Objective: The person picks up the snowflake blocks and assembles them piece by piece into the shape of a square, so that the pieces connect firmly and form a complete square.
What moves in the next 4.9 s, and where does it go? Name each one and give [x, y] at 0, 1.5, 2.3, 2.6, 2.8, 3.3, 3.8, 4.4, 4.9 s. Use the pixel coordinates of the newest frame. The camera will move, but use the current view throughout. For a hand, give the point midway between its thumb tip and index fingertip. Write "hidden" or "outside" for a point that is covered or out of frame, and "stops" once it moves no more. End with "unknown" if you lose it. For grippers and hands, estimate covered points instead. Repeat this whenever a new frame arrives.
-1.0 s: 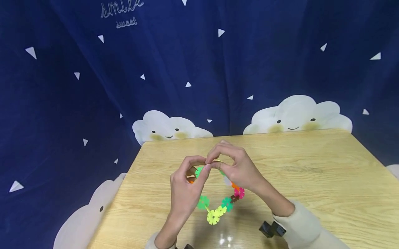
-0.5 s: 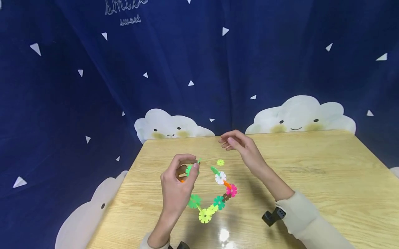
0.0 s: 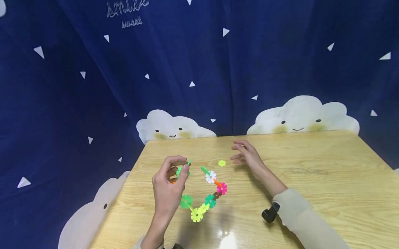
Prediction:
multicolored snowflake block frame: [198, 190] [189, 188] [195, 190] [204, 191] [208, 188] [211, 188] [211, 190] [210, 191] [209, 179]
yellow-green snowflake block: [222, 163] [223, 169] [233, 174] [231, 154] [227, 155] [223, 160] [219, 162] [215, 164] [201, 152]
left hand: [190, 163] [178, 162] [184, 164] [194, 165] [202, 166] [210, 168] [210, 169] [209, 170] [196, 158]
right hand: [237, 143] [224, 168] [232, 172] [227, 153] [223, 152] [220, 156] [218, 161] [215, 165] [233, 146]

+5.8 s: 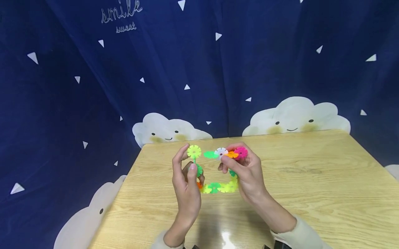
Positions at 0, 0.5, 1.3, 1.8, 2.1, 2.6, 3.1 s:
multicolored snowflake block frame: [217, 170] [221, 172] [224, 179] [226, 180] [227, 179] [229, 177] [240, 177]
yellow-green snowflake block: [194, 152] [202, 156] [202, 162] [205, 163] [208, 160] [211, 158] [223, 162]
left hand: [194, 154] [202, 158] [203, 162] [206, 163] [210, 160] [211, 156] [221, 161]
right hand: [225, 154] [227, 155] [228, 164] [228, 164] [237, 161] [249, 172] [257, 170]

